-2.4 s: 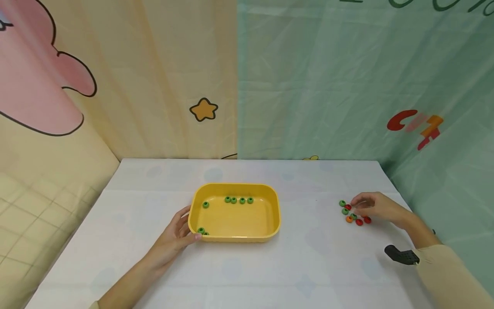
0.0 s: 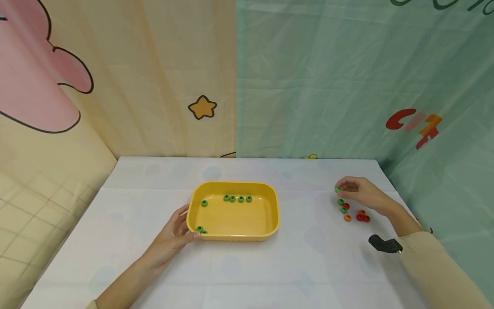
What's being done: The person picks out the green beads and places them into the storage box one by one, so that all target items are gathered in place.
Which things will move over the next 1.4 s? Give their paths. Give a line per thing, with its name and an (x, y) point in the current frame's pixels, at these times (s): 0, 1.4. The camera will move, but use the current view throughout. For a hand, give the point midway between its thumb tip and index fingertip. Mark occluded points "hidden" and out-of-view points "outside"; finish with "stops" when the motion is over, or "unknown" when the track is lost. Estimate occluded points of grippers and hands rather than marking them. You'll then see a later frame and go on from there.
green bead: (338, 190) (286, 178)
right hand: (336, 192) (284, 181)

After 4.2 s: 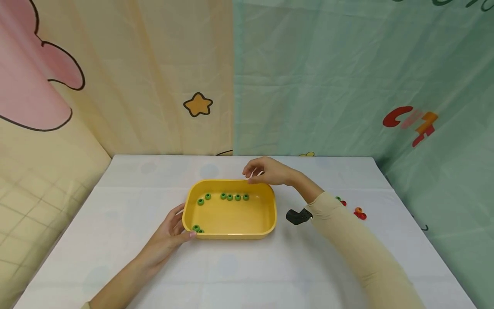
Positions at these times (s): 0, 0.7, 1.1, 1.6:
right hand: (244, 180) (270, 179) (281, 178) (303, 181)

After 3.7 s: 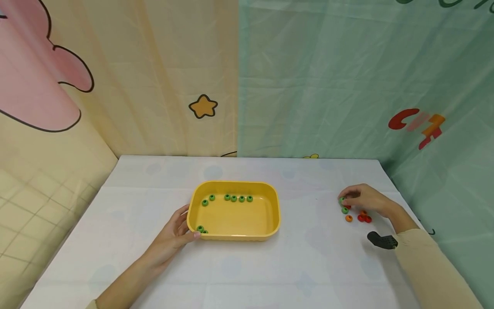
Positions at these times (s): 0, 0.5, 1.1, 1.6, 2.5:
green bead: (343, 199) (340, 194) (322, 190) (305, 185) (278, 180)
right hand: (340, 201) (338, 197) (320, 192) (303, 188) (275, 182)

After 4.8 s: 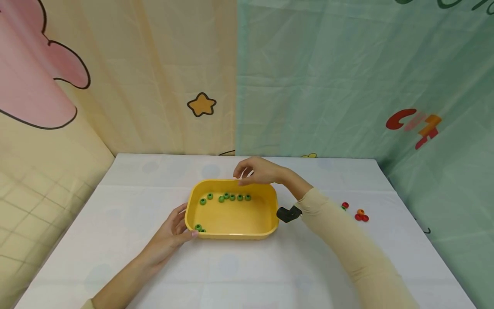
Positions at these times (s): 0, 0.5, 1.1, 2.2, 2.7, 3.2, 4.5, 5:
green bead: (343, 208) (343, 208) (343, 208) (343, 208) (343, 208) (343, 208) (338, 191) (327, 189)
right hand: (234, 182) (254, 182) (275, 184) (318, 190) (335, 195) (341, 207) (338, 193) (326, 190)

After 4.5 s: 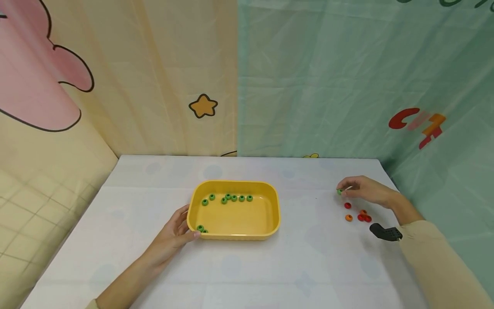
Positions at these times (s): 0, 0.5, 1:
green bead: (340, 191) (329, 189) (310, 189)
right hand: (340, 194) (328, 190) (309, 191)

